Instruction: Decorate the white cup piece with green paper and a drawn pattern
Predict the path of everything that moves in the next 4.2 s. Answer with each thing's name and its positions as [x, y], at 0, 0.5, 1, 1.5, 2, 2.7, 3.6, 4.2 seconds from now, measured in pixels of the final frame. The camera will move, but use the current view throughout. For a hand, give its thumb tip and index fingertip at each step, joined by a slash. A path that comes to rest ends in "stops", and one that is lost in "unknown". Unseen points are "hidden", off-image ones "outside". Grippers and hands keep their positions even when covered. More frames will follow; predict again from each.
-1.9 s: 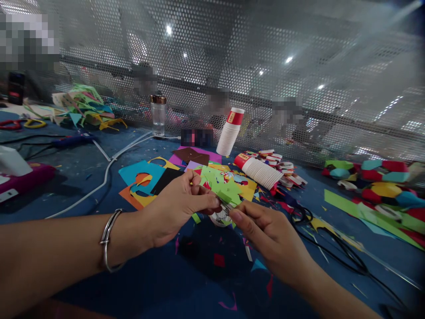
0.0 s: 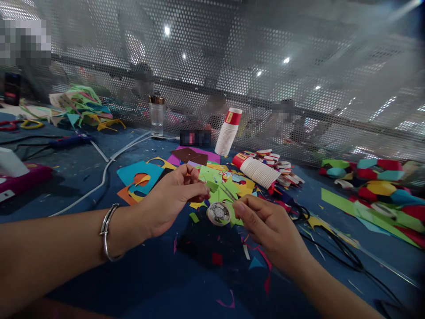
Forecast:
small metal snips: [232, 198] [244, 191] [239, 192] [239, 192] [240, 192] [246, 189] [252, 205] [256, 209]
bunch of small green paper pieces: hidden hidden [204, 236] [211, 243] [206, 239] stops
left hand: [214, 187]/[200, 181] [204, 217]/[211, 208] [205, 225]/[208, 223] [202, 240]/[216, 246] [191, 215]/[199, 215] [193, 223]/[192, 220] [186, 256]/[195, 240] [178, 260]/[184, 245]
right hand: [234, 201]/[242, 224] [244, 192]/[249, 209] [238, 202]/[247, 213] [238, 200]/[248, 211] [239, 199]/[250, 211] [243, 195]/[255, 207] [252, 209]/[269, 224] [253, 221]/[270, 233]

